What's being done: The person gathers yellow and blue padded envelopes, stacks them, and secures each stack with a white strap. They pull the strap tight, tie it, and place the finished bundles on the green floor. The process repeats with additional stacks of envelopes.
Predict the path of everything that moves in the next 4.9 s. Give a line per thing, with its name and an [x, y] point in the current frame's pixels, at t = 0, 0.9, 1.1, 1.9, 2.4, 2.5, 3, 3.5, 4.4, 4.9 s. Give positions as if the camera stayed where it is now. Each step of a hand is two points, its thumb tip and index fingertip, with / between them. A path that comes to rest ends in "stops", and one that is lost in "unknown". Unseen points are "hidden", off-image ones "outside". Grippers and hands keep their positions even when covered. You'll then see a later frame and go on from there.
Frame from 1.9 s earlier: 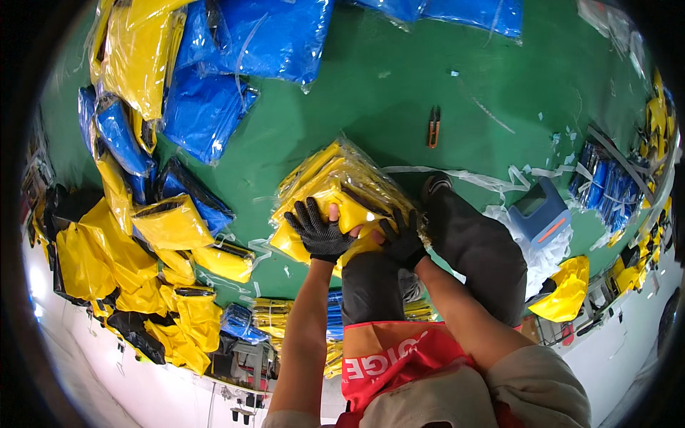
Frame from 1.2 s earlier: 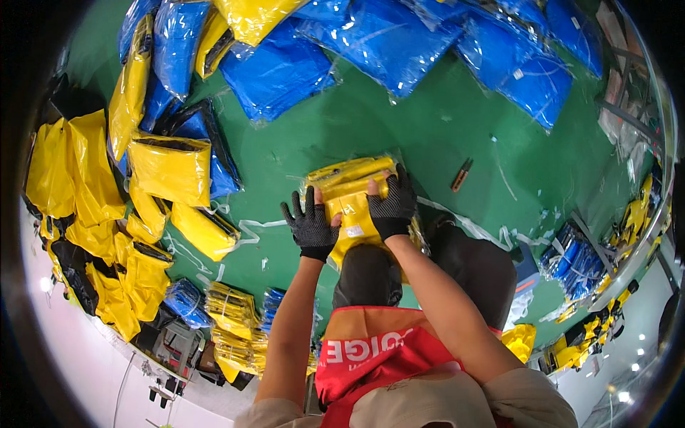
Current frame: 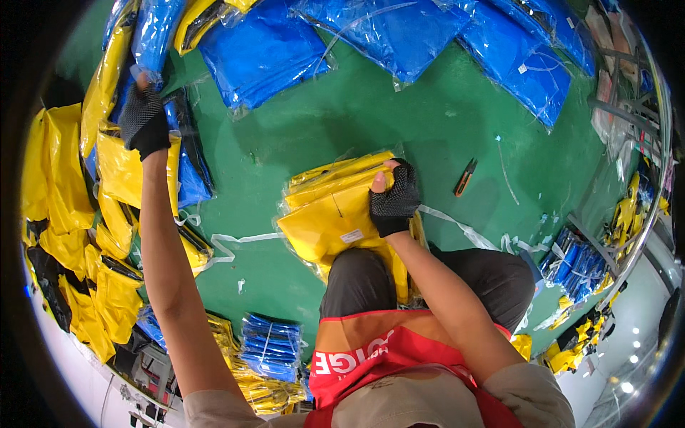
white strap: [444, 217] [434, 208] [252, 234] [429, 204] [441, 197] [435, 201] [434, 214] [396, 280] [433, 259] [388, 324]
left hand: [176, 91]/[174, 89] [202, 340]/[200, 339] [254, 295]/[250, 296] [227, 260]/[233, 264] [245, 215]/[250, 217] [240, 225]/[247, 220] [232, 271]/[240, 269] [410, 342]/[402, 314] [385, 269]/[386, 262] [407, 411]/[415, 397]
right hand: [376, 175]/[388, 165] [438, 213]/[427, 214] [437, 201]/[438, 195] [437, 196]/[434, 194] [457, 201]/[451, 206] [461, 200]/[445, 210] [464, 190]/[458, 192] [352, 305]/[349, 276] [371, 313]/[388, 279] [413, 307]/[401, 295]

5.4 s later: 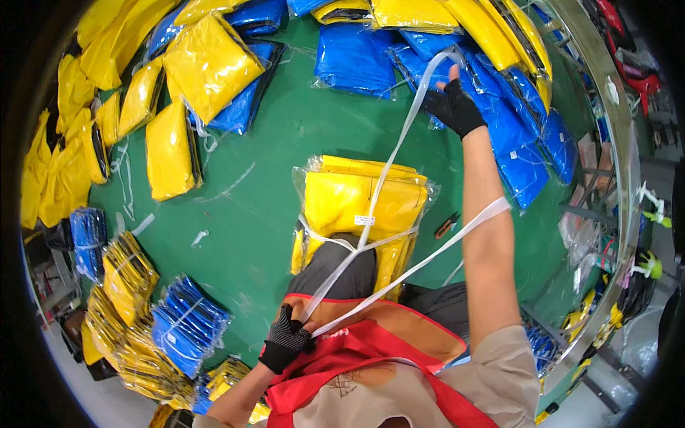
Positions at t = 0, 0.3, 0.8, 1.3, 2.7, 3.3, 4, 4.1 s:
stack of yellow plastic-wrapped envelopes: [364, 205] [364, 205] [364, 205] [364, 205] [359, 224] [340, 191] [357, 212] [357, 212]
white strap: [360, 248] [372, 247] [370, 260] [378, 225] [358, 236] [343, 192] [365, 224] [373, 226]
left hand: [309, 319]/[303, 309] [320, 323]/[304, 297] [343, 337]/[341, 331] [362, 325]/[357, 324] [320, 281]/[324, 274] [272, 255]/[264, 246] [261, 302]/[258, 297] [254, 309]/[252, 307]
right hand: [426, 104]/[425, 90] [415, 257]/[427, 235] [369, 191]/[389, 191] [376, 140]/[379, 149] [354, 146]/[355, 149] [428, 170]/[420, 164] [430, 250]/[428, 248] [433, 251]/[431, 250]

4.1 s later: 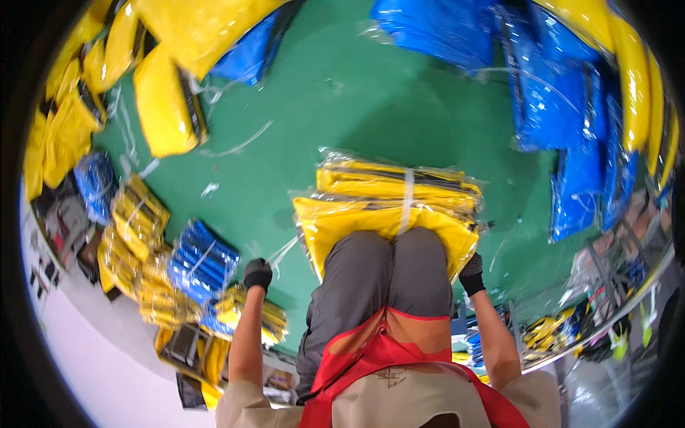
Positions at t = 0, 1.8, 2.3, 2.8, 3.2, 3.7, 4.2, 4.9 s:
white strap: [407, 203] [262, 253] [418, 257] [422, 272] [400, 199] [403, 195] [435, 232] [324, 216]
left hand: [266, 263]/[264, 259] [189, 296]/[193, 296] [233, 373]/[261, 371] [390, 250]/[393, 252] [382, 178]/[373, 175] [408, 167]/[397, 164] [323, 227]/[307, 201] [316, 265]/[305, 229]
right hand: [457, 254]/[456, 250] [480, 235]/[476, 232] [446, 300]/[442, 296] [331, 245]/[357, 232] [411, 185]/[416, 175] [397, 185]/[405, 181] [389, 215]/[385, 211] [334, 228]/[343, 227]

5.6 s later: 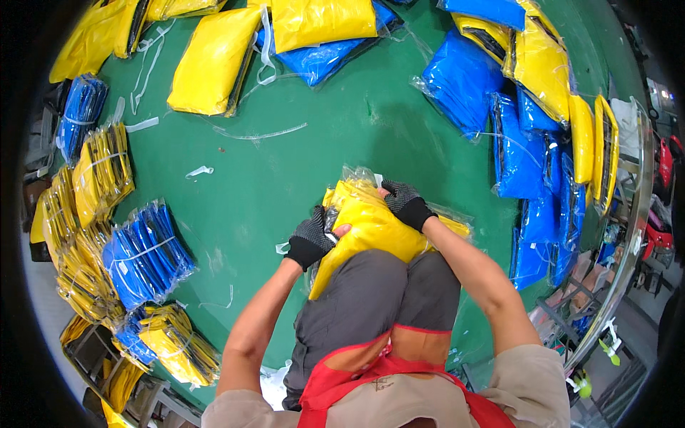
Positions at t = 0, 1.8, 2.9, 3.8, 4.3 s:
white strap: [334, 235] [370, 250] [355, 263] [365, 251] [360, 244]
left hand: [350, 226]/[326, 208] [330, 235]/[333, 210] [344, 232]/[355, 235] [354, 245]/[350, 239] [330, 232]/[329, 237]
right hand: [382, 186]/[386, 189] [351, 237]/[339, 236] [355, 257]/[351, 248] [376, 238]/[376, 247] [388, 185]/[399, 216]

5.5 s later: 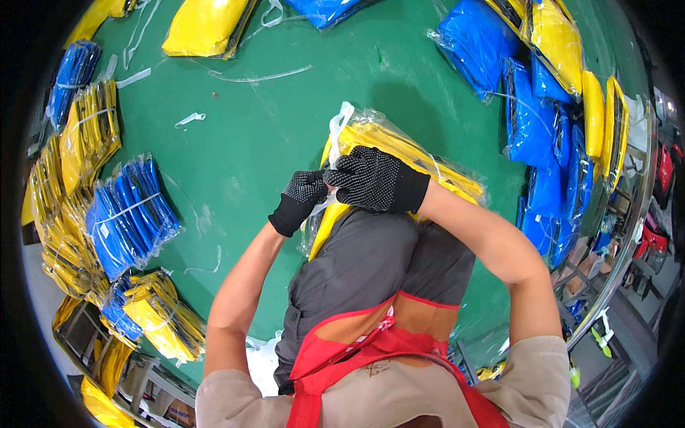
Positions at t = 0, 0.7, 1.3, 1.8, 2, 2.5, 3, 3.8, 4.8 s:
white strap: [334, 177] [347, 198] [334, 176] [326, 181] [330, 178] [350, 136] [330, 171] [334, 162] [338, 192]
left hand: [330, 186]/[336, 183] [337, 182]/[342, 185] [327, 180]/[334, 180] [327, 176]/[328, 166] [327, 182]/[322, 171] [350, 174]/[351, 175] [314, 209]/[306, 207] [347, 194]/[340, 188] [330, 162]/[321, 156]
right hand: [338, 200]/[330, 191] [389, 175]/[400, 176] [333, 195]/[348, 192] [329, 198]/[331, 197] [334, 194]/[337, 193] [345, 200]/[343, 198] [346, 199]/[348, 201] [339, 188]/[336, 179] [357, 192]/[358, 189]

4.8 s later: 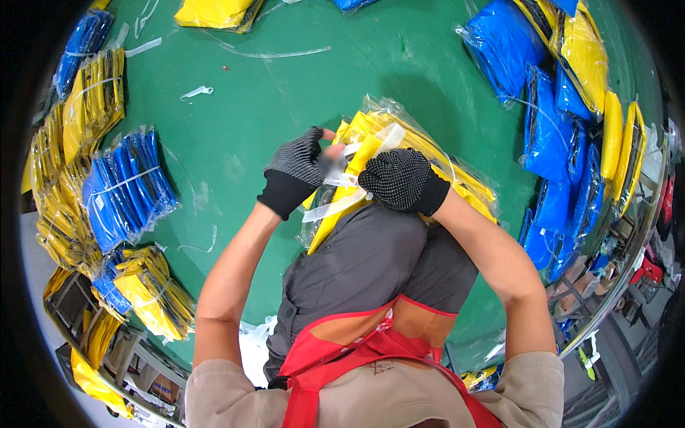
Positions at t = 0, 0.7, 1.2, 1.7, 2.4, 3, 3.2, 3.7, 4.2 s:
stack of yellow plastic-wrapped envelopes: [401, 163] [401, 163] [401, 163] [401, 163] [401, 163] [384, 191] [388, 190] [377, 169] [386, 166]
white strap: [348, 182] [347, 178] [346, 185] [339, 192] [418, 219] [473, 251] stops
left hand: [343, 149]/[334, 142] [341, 185]/[334, 164] [310, 192]/[296, 187] [290, 159]/[284, 178] [363, 177]/[363, 162] [255, 173]/[243, 143] [417, 252]/[446, 234] [462, 256]/[459, 248] [442, 250]/[468, 230]
right hand: [368, 185]/[369, 182] [370, 185]/[366, 179] [376, 194]/[376, 187] [359, 180]/[363, 189] [516, 236]/[516, 232] [428, 258]/[457, 242] [427, 292]/[458, 275] [419, 264]/[434, 248] [417, 278]/[442, 261]

